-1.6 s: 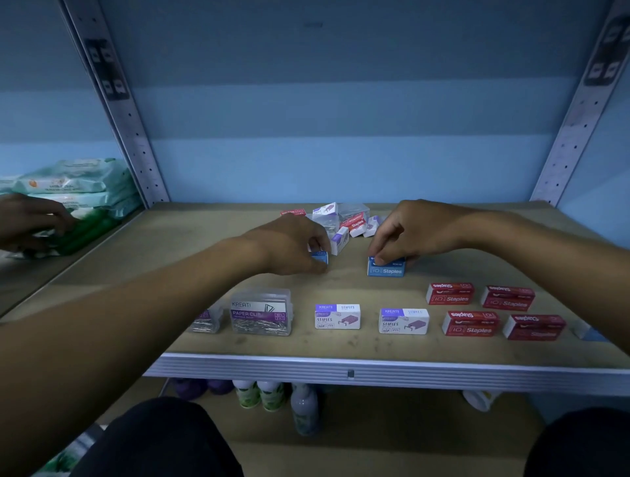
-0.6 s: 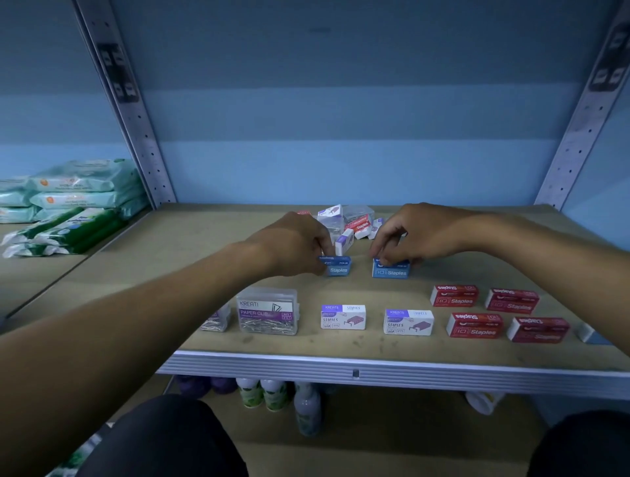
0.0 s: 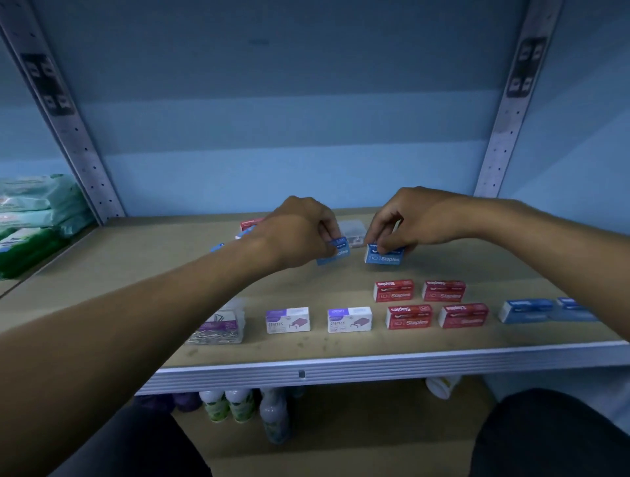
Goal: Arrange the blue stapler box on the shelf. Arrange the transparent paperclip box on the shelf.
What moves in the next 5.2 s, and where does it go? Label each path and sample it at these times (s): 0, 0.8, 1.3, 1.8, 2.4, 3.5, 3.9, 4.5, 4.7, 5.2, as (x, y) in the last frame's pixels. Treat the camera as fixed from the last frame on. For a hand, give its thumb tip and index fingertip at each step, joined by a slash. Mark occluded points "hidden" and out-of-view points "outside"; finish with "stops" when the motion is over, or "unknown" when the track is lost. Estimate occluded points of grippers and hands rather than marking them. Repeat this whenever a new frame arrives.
blue staples box: (334, 250) (495, 273) (500, 286) stops
blue staples box: (383, 255) (529, 273) (534, 286) (543, 288) (543, 288) (543, 288) (543, 288) hidden hidden hidden
clear paperclip box: hidden (261, 249) (261, 249) (261, 249) hidden (273, 254) (273, 249) (266, 265) stops
clear paperclip box: (353, 233) (353, 233) (353, 233) (353, 233) (353, 233) (352, 229) (357, 241) (351, 260) (349, 253) (341, 248)
left hand: (332, 247)/(335, 238) (503, 270)/(505, 260) (511, 283)/(511, 272) (441, 240)/(428, 242) (300, 251)/(299, 229) (269, 268)/(280, 239) (270, 260)/(275, 243) (272, 264)/(281, 246) (273, 261)/(284, 244) (273, 261)/(284, 241)
right hand: (377, 247)/(366, 244) (541, 268)/(530, 263) (549, 280)/(535, 277) (489, 248)/(472, 250) (378, 245)/(365, 221) (346, 233)/(351, 234) (333, 229)/(351, 239) (339, 269)/(342, 256) (343, 262)/(327, 253) (333, 250)/(305, 237)

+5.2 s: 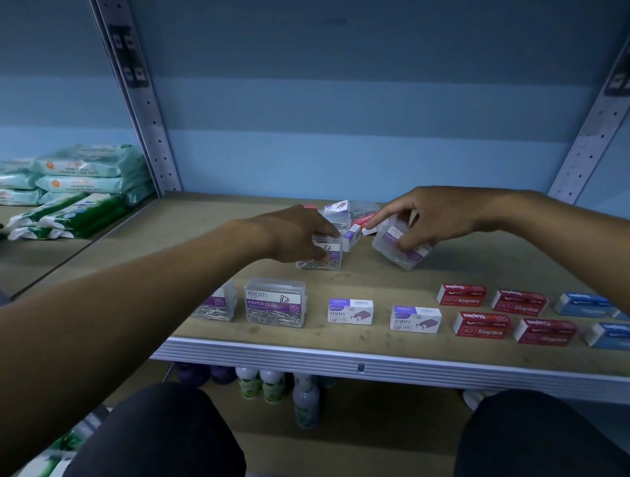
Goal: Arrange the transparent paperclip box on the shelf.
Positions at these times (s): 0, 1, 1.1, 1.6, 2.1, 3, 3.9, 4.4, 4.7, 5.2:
clear paperclip box: (321, 253) (255, 246) (239, 250) (214, 263) (214, 257) stops
clear paperclip box: (402, 243) (328, 249) (314, 254) (284, 264) (281, 268) stops
blue staples box: (279, 235) (279, 235) (279, 235) (279, 235) (279, 235) (284, 234) (265, 238) (299, 227) (323, 235) (347, 268)
blue staples box: (302, 220) (302, 220) (302, 220) (302, 220) (302, 220) (303, 218) (290, 205) (347, 210) (382, 236) (400, 272)
left hand: (329, 249)/(340, 230) (262, 242)/(274, 225) (248, 246)/(262, 229) (225, 259)/(240, 243) (242, 248)/(243, 230) (288, 240)/(285, 221) (269, 244)/(270, 229) (301, 225)/(306, 215) (327, 233)/(332, 223) (351, 267)/(356, 254)
right hand: (395, 244)/(366, 228) (319, 245)/(313, 233) (306, 249)/(297, 237) (271, 262)/(265, 250) (298, 208)/(292, 218) (307, 225)/(291, 215) (283, 202)/(279, 203) (351, 203)/(337, 214) (383, 230)/(369, 228) (395, 267)/(384, 261)

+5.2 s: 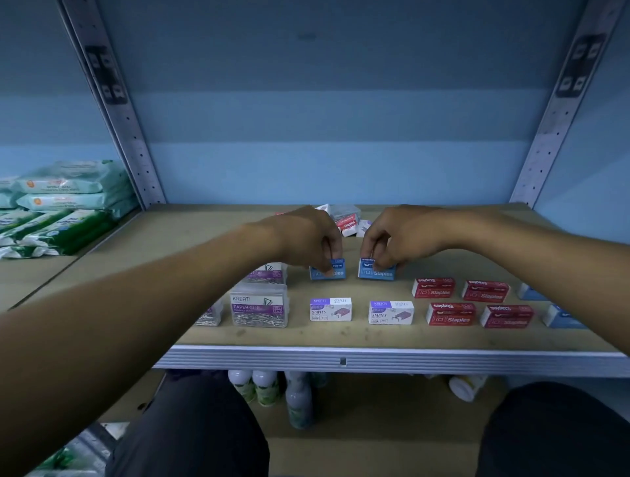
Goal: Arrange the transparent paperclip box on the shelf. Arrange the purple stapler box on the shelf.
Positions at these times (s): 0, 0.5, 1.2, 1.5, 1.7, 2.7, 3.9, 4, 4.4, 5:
blue staples box: (328, 269) (328, 274) (444, 251) (500, 257) (520, 264) (527, 271) stops
blue staples box: (377, 269) (380, 272) (508, 258) (566, 265) (581, 267) (576, 272) stops
purple and white staples box: hidden hidden hidden hidden hidden hidden (332, 239) (332, 240) (334, 241) (335, 260)
purple and white staples box: (363, 230) (363, 230) (363, 230) (363, 230) (363, 230) (363, 230) (363, 230) (363, 230) (365, 227) (382, 235)
left hand: (332, 268)/(336, 256) (335, 273)/(339, 260) (451, 249)/(451, 236) (509, 256)/(507, 243) (530, 264)/(528, 249) (492, 247)/(486, 236) (334, 245)/(328, 229) (336, 245)/(329, 230) (332, 240)/(329, 231) (330, 258)/(331, 251)
right hand: (372, 266)/(362, 260) (373, 267)/(366, 261) (504, 253)/(493, 247) (563, 259)/(550, 254) (577, 262)/(563, 257) (534, 243)/(526, 245) (377, 240)/(368, 216) (370, 240)/(367, 211) (362, 236)/(362, 231) (389, 244)/(368, 226)

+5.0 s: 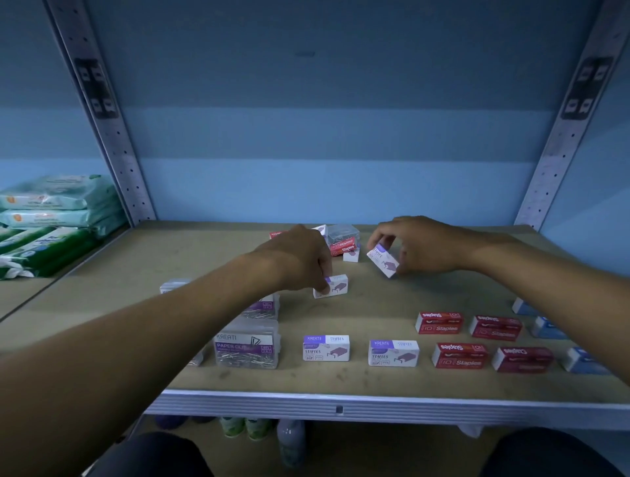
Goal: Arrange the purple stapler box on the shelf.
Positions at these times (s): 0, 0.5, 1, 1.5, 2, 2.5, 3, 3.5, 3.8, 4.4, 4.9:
purple and white staples box: (332, 286) (333, 295) (333, 295) (334, 294) (332, 297) (330, 319) stops
purple and white staples box: (383, 260) (388, 283) (388, 284) (387, 284) (384, 297) (383, 316) stops
red staples box: (277, 235) (277, 235) (277, 235) (277, 235) (277, 235) (277, 235) (277, 235) (286, 233) (291, 232) (291, 235) (286, 219)
left hand: (327, 286)/(328, 278) (327, 296)/(330, 283) (338, 295)/(338, 282) (337, 297)/(339, 288) (335, 298)/(336, 289) (335, 320)/(336, 307) (340, 317)/(341, 301) (306, 252)/(310, 225) (290, 236)/(291, 222) (289, 237)/(285, 236) (289, 232)/(285, 216)
right hand: (390, 271)/(368, 251) (402, 273)/(364, 282) (381, 284)/(373, 271) (385, 281)/(377, 275) (385, 292)/(373, 289) (384, 311)/(369, 308) (375, 306)/(369, 303) (356, 270)/(345, 246) (350, 250)/(345, 223) (336, 245)/(339, 241) (357, 247)/(344, 240)

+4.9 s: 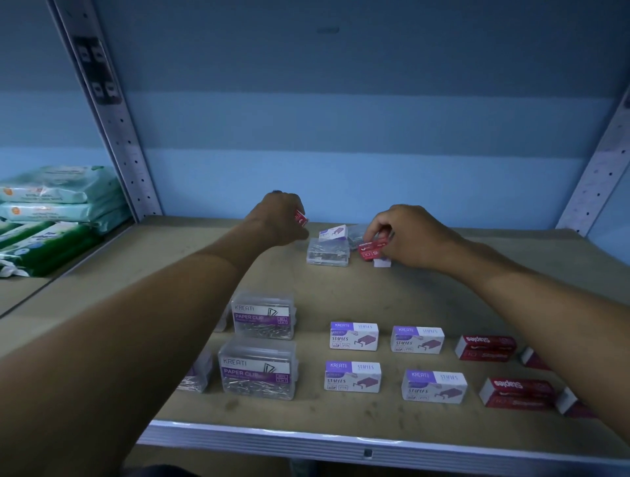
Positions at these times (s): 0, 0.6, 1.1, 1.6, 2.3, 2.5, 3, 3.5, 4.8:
red staples box: (300, 217) (335, 261) (355, 299) (347, 300) (404, 292) (436, 298) (473, 313) (474, 316) (465, 317)
red staples box: (373, 249) (402, 267) (405, 298) (406, 303) (456, 297) (491, 303) (522, 314) (519, 320) (524, 321)
left hand: (304, 232)/(301, 214) (344, 246)/(333, 240) (358, 291)/(360, 278) (343, 298)/(353, 288) (399, 286)/(415, 280) (431, 292)/(446, 285) (474, 305)/(484, 298) (475, 310)/(479, 300) (321, 265)/(328, 237)
right hand: (382, 251)/(367, 244) (404, 266)/(394, 258) (411, 291)/(395, 291) (409, 288)/(395, 287) (468, 289)/(445, 285) (497, 297)/(481, 292) (529, 309)/(514, 305) (521, 316)/(509, 306) (371, 240)/(351, 223)

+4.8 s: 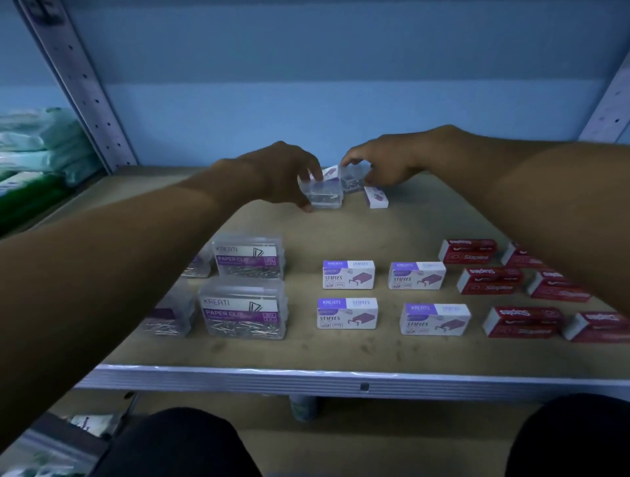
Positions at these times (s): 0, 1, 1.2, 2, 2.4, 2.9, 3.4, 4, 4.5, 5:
clear paperclip box: (323, 193) (312, 206) (313, 214) (312, 214) (313, 215) (313, 215) (313, 214) (225, 206) (199, 222) (198, 221)
clear paperclip box: (355, 176) (387, 194) (390, 207) (390, 208) (401, 191) (394, 212) (388, 214) (306, 201) (269, 218) (267, 220)
left hand: (312, 208)/(319, 179) (305, 200)/(307, 198) (309, 205)/(309, 208) (307, 217)/(315, 202) (308, 217)/(316, 204) (309, 218)/(316, 205) (316, 214)/(323, 194) (226, 202)/(239, 185) (200, 216)/(215, 200) (219, 195)/(223, 179)
right hand: (366, 181)/(344, 165) (395, 178)/(385, 192) (401, 188)/(389, 204) (396, 215)/(386, 210) (405, 189)/(382, 180) (380, 216)/(345, 180) (382, 211)/(370, 197) (304, 193)/(288, 183) (266, 208)/(250, 202) (287, 173)/(283, 179)

